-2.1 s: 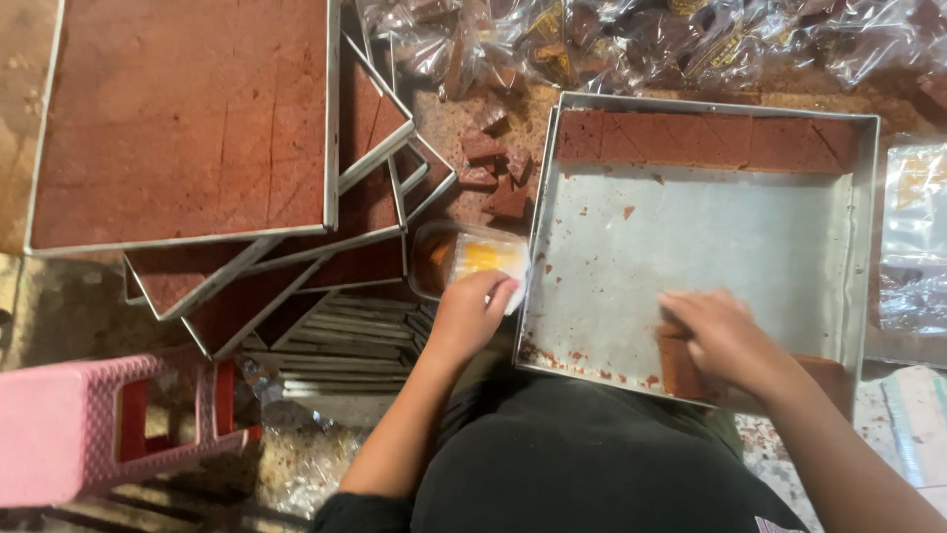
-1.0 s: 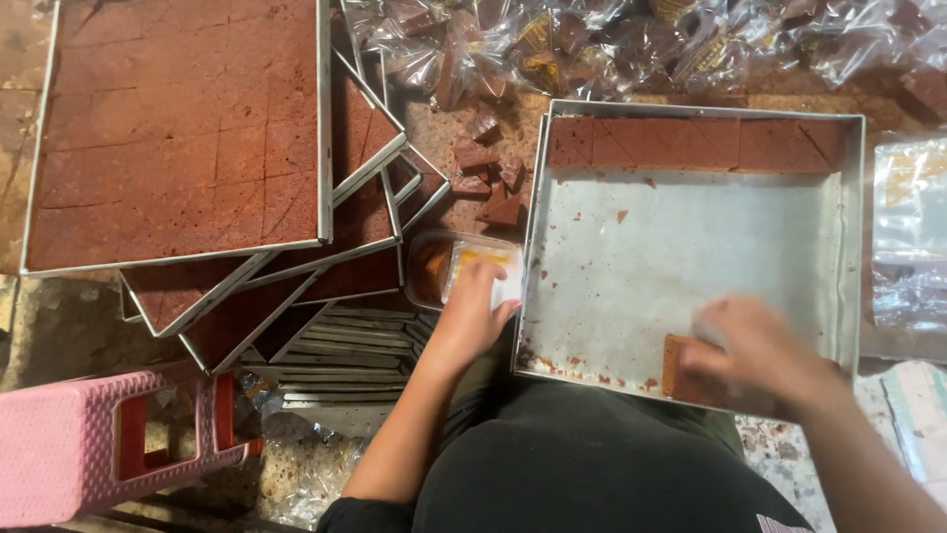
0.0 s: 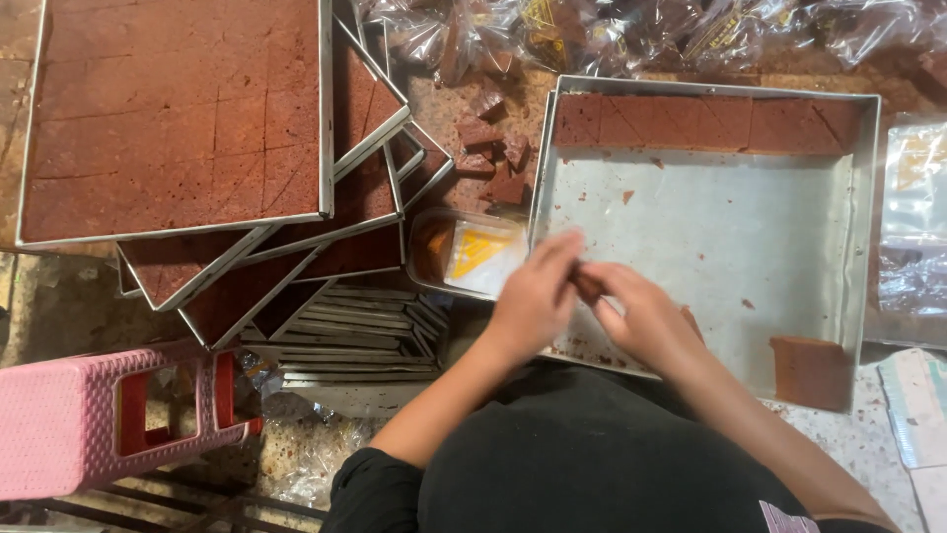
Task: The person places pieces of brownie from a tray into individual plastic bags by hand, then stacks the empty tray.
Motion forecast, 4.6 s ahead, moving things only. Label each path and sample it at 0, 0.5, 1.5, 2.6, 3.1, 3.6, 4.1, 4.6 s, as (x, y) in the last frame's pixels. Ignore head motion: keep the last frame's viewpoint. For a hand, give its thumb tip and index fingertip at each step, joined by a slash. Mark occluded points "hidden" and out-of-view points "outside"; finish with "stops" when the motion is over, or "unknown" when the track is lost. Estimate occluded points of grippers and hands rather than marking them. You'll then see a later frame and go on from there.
brownie piece: (818, 361) (818, 361) (818, 361) (622, 285) (562, 270) hidden hidden hidden
brownie piece: (796, 383) (796, 383) (796, 383) (796, 383) (796, 383) (796, 383) (636, 275) (634, 240)
clear plastic bag: hidden hidden (485, 253) (487, 254) (551, 268) hidden hidden hidden
clear plastic bag: hidden hidden hidden hidden (486, 257) (488, 248) (514, 264) (630, 253)
left hand: (570, 282)/(580, 242) (519, 285)/(505, 288) (514, 284)/(518, 277) (519, 275)/(522, 264) (548, 286)/(564, 240) (502, 286)/(514, 283) (530, 287)/(547, 252) (590, 321)/(612, 288)
right hand: (592, 301)/(577, 268) (736, 244)/(741, 213) (797, 242)/(838, 179) (623, 297)/(643, 275) (592, 303)/(566, 281) (777, 181)/(790, 128) (647, 288)/(646, 271) (638, 232)/(612, 226)

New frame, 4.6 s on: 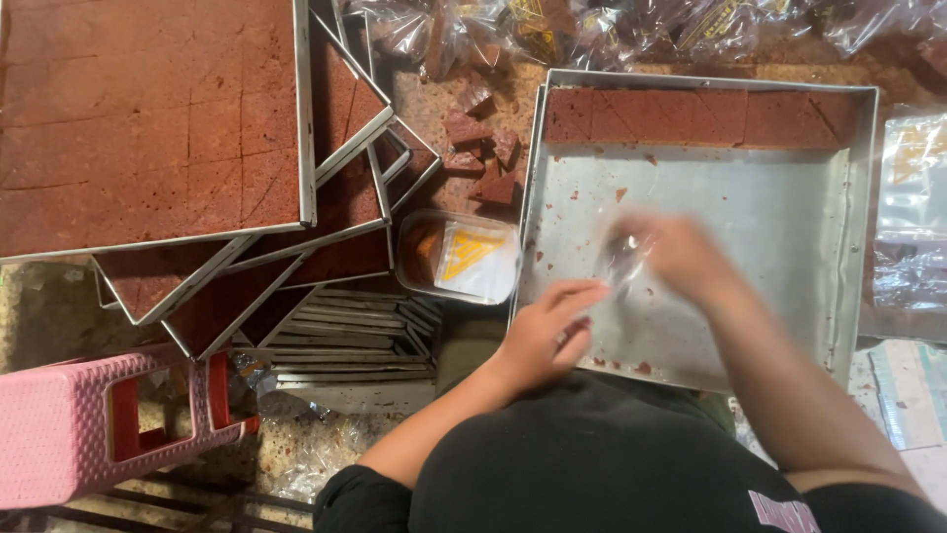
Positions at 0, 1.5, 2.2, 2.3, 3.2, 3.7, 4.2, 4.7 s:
brownie piece: hidden (715, 183) (568, 273) (568, 241) hidden hidden hidden hidden
brownie piece: hidden (672, 231) (672, 231) (672, 231) (558, 275) hidden hidden hidden
brownie piece: hidden (648, 309) hidden hidden hidden (643, 307) (583, 279) hidden
clear plastic bag: (476, 259) (479, 259) (553, 267) (580, 253) hidden hidden hidden hidden
clear plastic bag: hidden hidden hidden (475, 263) (545, 270) hidden hidden hidden
clear plastic bag: hidden hidden hidden hidden (469, 265) (476, 260) (564, 279) hidden
left hand: (584, 328)/(606, 294) (510, 284)/(505, 281) (549, 283)/(562, 235) (577, 322)/(613, 293) (543, 287)/(550, 242) (509, 287)/(499, 283) (562, 286)/(577, 243) (507, 286)/(503, 282)
right hand: (632, 235)/(606, 229) (688, 205)/(713, 198) (580, 288)/(563, 259) (596, 260)/(591, 233) (576, 287)/(550, 264) (641, 301)/(670, 225) (582, 297)/(572, 261) (666, 242)/(665, 214)

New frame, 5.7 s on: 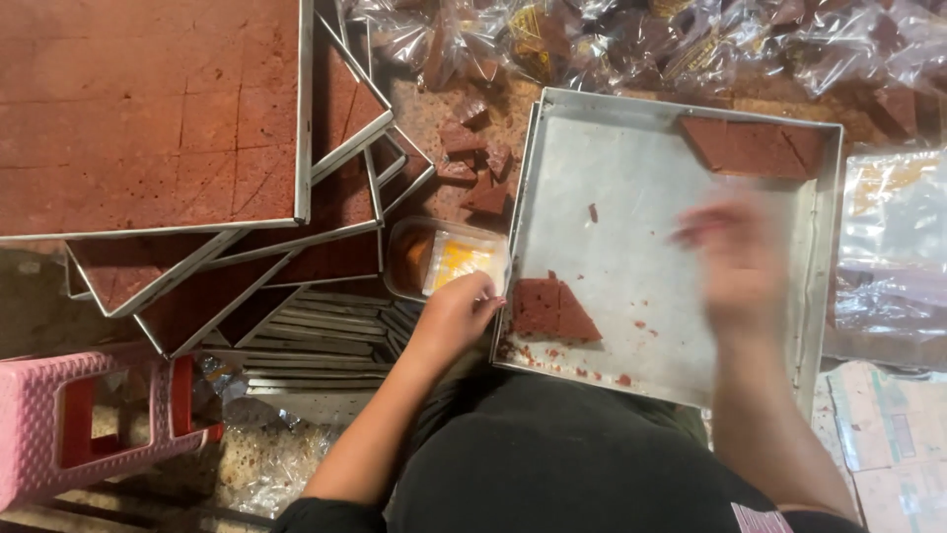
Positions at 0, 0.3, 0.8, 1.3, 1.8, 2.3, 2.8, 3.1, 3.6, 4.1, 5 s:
brownie piece: (576, 318) (595, 318) (579, 288) hidden hidden hidden hidden hidden hidden hidden hidden
brownie piece: (543, 298) (543, 298) (541, 297) (540, 297) (552, 257) hidden hidden hidden hidden hidden hidden
brownie piece: (527, 318) (527, 318) (527, 318) (527, 318) (523, 322) (520, 326) (560, 246) hidden hidden hidden hidden
clear plastic bag: (466, 264) (470, 266) (580, 293) hidden hidden hidden hidden hidden hidden hidden hidden
clear plastic bag: hidden hidden (466, 272) (467, 265) (555, 266) hidden hidden hidden hidden hidden hidden
clear plastic bag: hidden hidden hidden hidden (462, 271) (471, 268) (572, 253) hidden hidden hidden hidden
left hand: (500, 303)/(488, 300) (491, 297)/(491, 286) (559, 322)/(579, 304) (482, 294)/(483, 285) (555, 331)/(584, 306) (481, 286)/(488, 278) (560, 328)/(592, 298) (475, 290)/(489, 274) (496, 276)/(485, 266) (488, 287)/(500, 268) (484, 287)/(476, 281)
right hand: (717, 224)/(714, 210) (580, 336)/(582, 317) (616, 295)/(581, 281) (541, 321)/(548, 289) (575, 281)/(571, 245) (509, 348)/(508, 292) (569, 264)/(574, 234) (755, 113)/(845, 83) (602, 226)/(662, 187) (613, 262)/(626, 241) (616, 350)/(615, 299)

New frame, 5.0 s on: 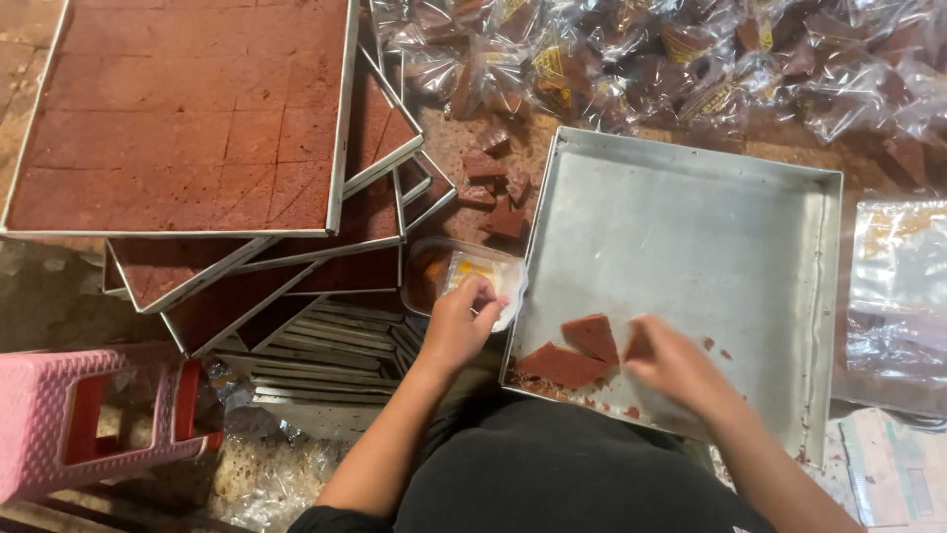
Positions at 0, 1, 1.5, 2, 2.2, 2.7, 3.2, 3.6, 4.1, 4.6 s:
brownie piece: (590, 336) (590, 336) (573, 311) hidden hidden hidden hidden hidden hidden hidden
brownie piece: (577, 369) (577, 369) (577, 369) (577, 369) (583, 366) (573, 299) hidden hidden hidden hidden
brownie piece: (543, 363) (543, 363) (543, 363) (543, 363) (543, 363) (543, 363) (543, 363) (538, 380) (562, 321) hidden
clear plastic bag: hidden (485, 285) (555, 302) hidden hidden hidden hidden hidden hidden hidden
clear plastic bag: hidden hidden (477, 288) (481, 283) (483, 282) (580, 316) hidden hidden hidden hidden
clear plastic bag: hidden hidden hidden hidden hidden (479, 292) (482, 284) (483, 287) (548, 310) hidden
left hand: (500, 305)/(492, 299) (507, 307)/(509, 307) (553, 309)/(565, 263) (510, 318)/(506, 307) (496, 305)/(503, 297) (582, 341)/(614, 302) (516, 311)/(503, 293) (513, 300)/(501, 279) (540, 318)/(556, 274) (493, 377)/(467, 387)
right hand: (627, 376)/(628, 326) (624, 316)/(636, 310) (579, 332)/(569, 300) (713, 267)/(700, 244) (578, 398)/(566, 333) (588, 322)/(600, 310) (611, 287)/(615, 284) (541, 404)/(534, 368) (563, 337)/(551, 307) (889, 294)/(865, 307)

